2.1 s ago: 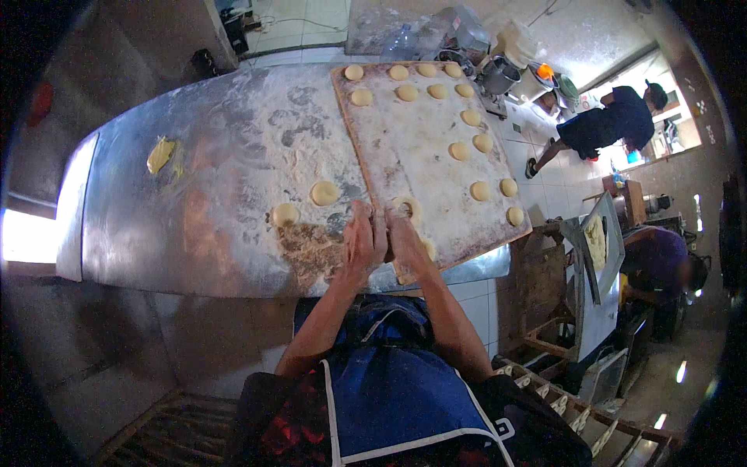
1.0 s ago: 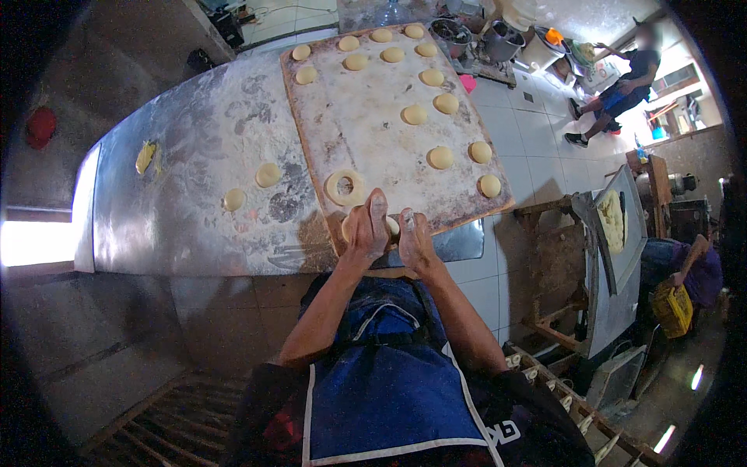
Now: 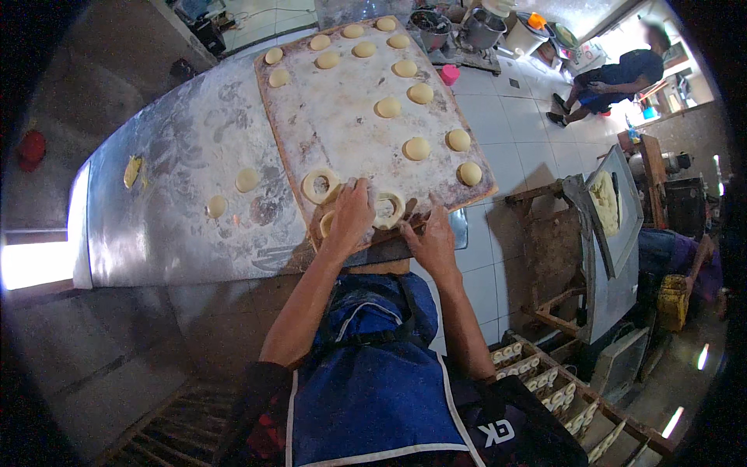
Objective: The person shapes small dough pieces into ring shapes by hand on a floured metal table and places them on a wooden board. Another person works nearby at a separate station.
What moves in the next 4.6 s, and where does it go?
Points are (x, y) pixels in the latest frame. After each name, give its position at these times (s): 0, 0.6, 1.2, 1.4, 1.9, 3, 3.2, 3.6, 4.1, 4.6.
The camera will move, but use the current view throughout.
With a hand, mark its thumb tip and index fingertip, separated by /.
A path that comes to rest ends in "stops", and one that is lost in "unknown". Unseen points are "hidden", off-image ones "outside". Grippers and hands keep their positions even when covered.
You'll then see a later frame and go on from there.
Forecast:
pale dough piece: (417, 148) (418, 156) (251, 229) (252, 231) (252, 235) (267, 218) (287, 211) (313, 209) (350, 209) (361, 208)
left hand: (374, 192)/(366, 187) (250, 231)/(245, 224) (200, 261)/(199, 258) (196, 261)/(194, 258) (223, 249)/(220, 241) (258, 222)/(256, 206) (272, 201)/(280, 199) (283, 191)/(308, 188) (321, 188)/(339, 192) (347, 190)/(357, 197)
right hand: (406, 217)/(432, 191) (411, 161)/(418, 150) (253, 213)/(252, 189) (235, 211)/(231, 179) (268, 232)/(268, 218) (297, 188)/(286, 207) (296, 188)/(294, 214) (324, 188)/(327, 206) (354, 195)/(355, 208) (364, 187)/(362, 212)

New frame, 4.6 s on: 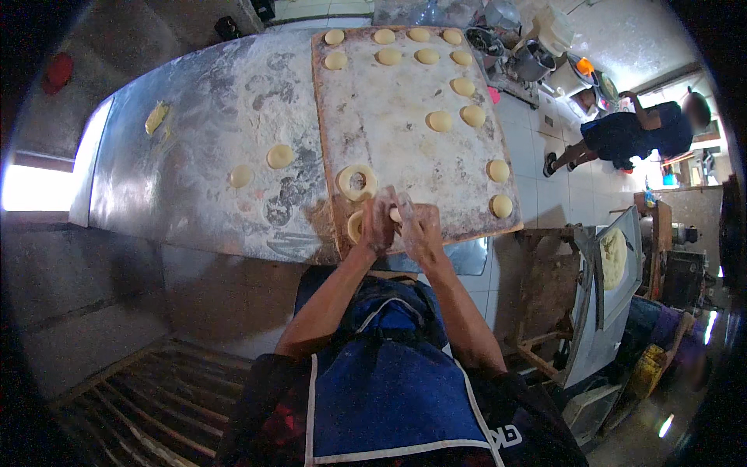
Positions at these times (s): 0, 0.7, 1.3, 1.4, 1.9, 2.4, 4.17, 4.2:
pale dough piece: (396, 215) (403, 172) stops
pale dough piece: (501, 205) (501, 205) (502, 208) (497, 211) (278, 185) (279, 186) (358, 203) (361, 201)
left hand: (385, 193)/(391, 202) (395, 161)/(387, 151) (346, 163)/(340, 148) (276, 171)/(270, 161) (190, 226)/(188, 223) (184, 220)/(184, 217) (336, 176)/(353, 179) (341, 176)/(358, 180)
right hand: (405, 196)/(394, 219) (458, 202)/(481, 185) (491, 212)/(506, 205) (482, 210)/(497, 201) (279, 181)/(287, 156) (277, 163)/(290, 149) (363, 176)/(352, 197) (367, 177)/(356, 198)

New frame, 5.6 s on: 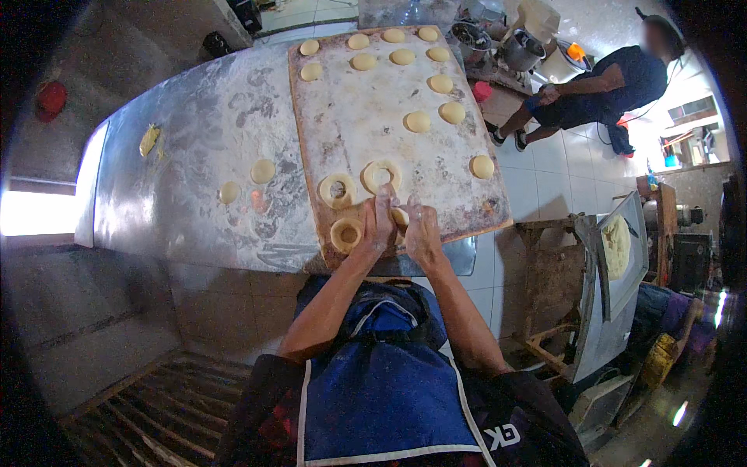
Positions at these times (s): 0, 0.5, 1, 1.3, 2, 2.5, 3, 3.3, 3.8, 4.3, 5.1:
pale dough piece: (399, 217) (433, 237) (444, 216) stops
pale dough piece: (482, 167) (482, 167) (482, 167) (478, 165) (286, 221) (272, 230) (290, 226) (269, 227) (290, 229) (346, 216) (390, 223)
left hand: (377, 186)/(390, 200) (410, 198)/(420, 212) (438, 203)/(433, 192) (436, 203)/(431, 190) (204, 258)/(204, 255) (195, 264)/(195, 260) (251, 245)/(251, 236) (269, 233)/(272, 222) (289, 228)/(290, 206) (314, 194)/(331, 195) (366, 197)/(380, 198)
right hand: (409, 200)/(402, 220) (435, 231)/(434, 227) (464, 232)/(493, 210) (475, 171)/(482, 158) (296, 222)/(301, 201) (279, 198)/(279, 171) (305, 226)/(306, 215) (287, 236)/(293, 214) (304, 211)/(299, 201) (363, 190)/(347, 206) (401, 213)/(398, 230)

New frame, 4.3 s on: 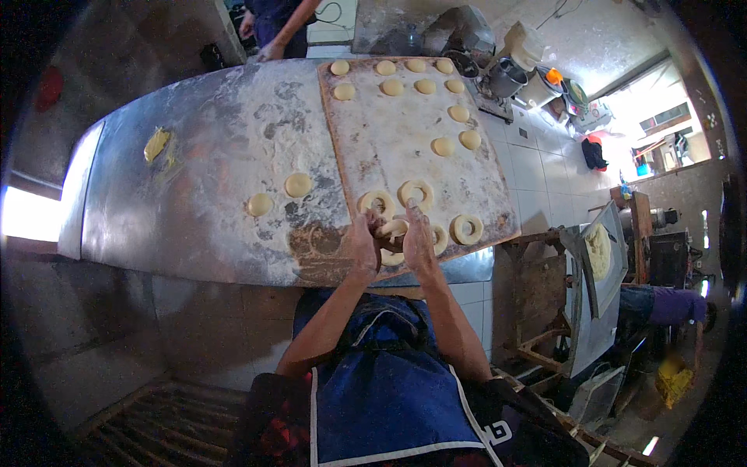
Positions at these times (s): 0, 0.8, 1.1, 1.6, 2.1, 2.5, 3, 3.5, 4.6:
pale dough piece: (393, 230) (426, 237) (432, 239) (437, 237) (473, 241) (511, 225) (500, 219) stops
pale dough piece: (298, 184) (298, 184) (298, 184) (298, 184) (298, 184) (298, 184) (298, 184) (298, 184) (292, 234)
left hand: (360, 209)/(374, 210) (401, 214)/(413, 215) (406, 213)/(415, 214) (410, 214)/(422, 218) (473, 217)/(472, 223) (502, 196)/(498, 203) (497, 213)/(491, 204) (289, 187)/(277, 177) (276, 232)/(272, 217)
right hand: (411, 205)/(388, 221) (441, 227)/(431, 243) (448, 220)/(435, 238) (451, 220)/(440, 243) (479, 228)/(464, 237) (522, 226)/(518, 223) (504, 238)/(517, 229) (503, 255)/(503, 247) (287, 248)/(282, 213)

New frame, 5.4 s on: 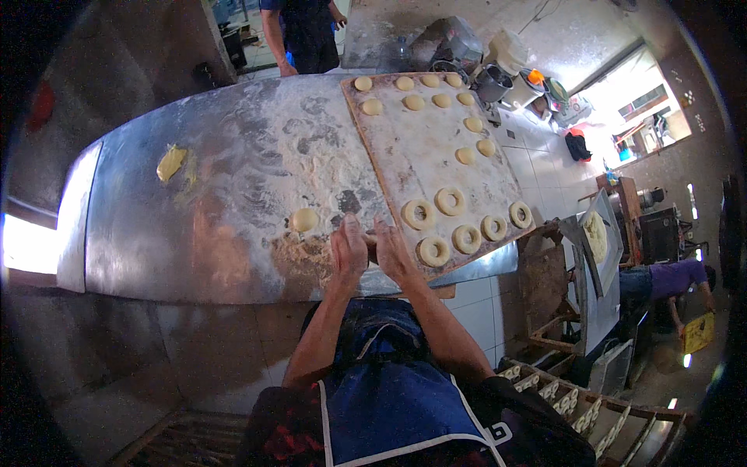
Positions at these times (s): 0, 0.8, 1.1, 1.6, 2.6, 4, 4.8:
pale dough piece: (370, 239) (432, 232) (454, 226) (475, 220) (478, 188) stops
pale dough piece: (305, 219) (305, 219) (305, 219) (305, 219) (305, 219) (329, 243) (385, 231)
left hand: (349, 220)/(358, 233) (410, 214)/(416, 211) (434, 207)/(441, 206) (465, 200)/(466, 201) (460, 182)/(448, 173) (322, 244)/(312, 234) (365, 209)/(374, 213)
right hand: (374, 220)/(370, 239) (451, 214)/(443, 236) (476, 211)/(461, 222) (489, 206)/(482, 225) (490, 207)/(495, 193) (334, 254)/(326, 225) (385, 208)/(384, 225)

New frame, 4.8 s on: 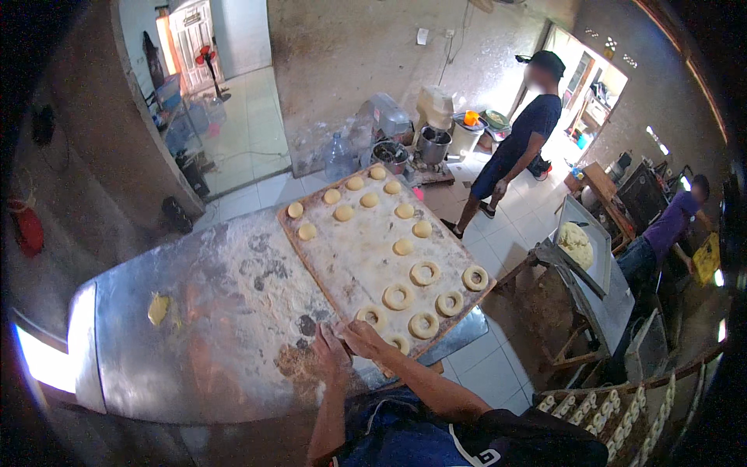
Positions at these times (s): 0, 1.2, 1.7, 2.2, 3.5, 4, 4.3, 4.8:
pale dough piece: (344, 343) (424, 303) (449, 287) (456, 286) (451, 256) stops
pale dough piece: (403, 248) (403, 248) (403, 248) (403, 248) (362, 293) (281, 356) stops
pale dough piece: (421, 229) (421, 229) (421, 229) (421, 229) (402, 250) (318, 336) (312, 343) (306, 353)
left hand: (320, 330)/(331, 331) (402, 301)/(404, 302) (444, 274)/(438, 271) (442, 268)/(441, 273) (370, 295)/(352, 287) (300, 355)/(285, 351) (313, 350)/(307, 342) (312, 358)/(296, 343)
right hand: (336, 325)/(343, 338) (446, 286)/(440, 299) (451, 281)/(450, 292) (464, 283)/(461, 285) (397, 257)/(400, 244) (321, 331)/(318, 320) (319, 345)/(316, 325) (309, 342)/(300, 332)

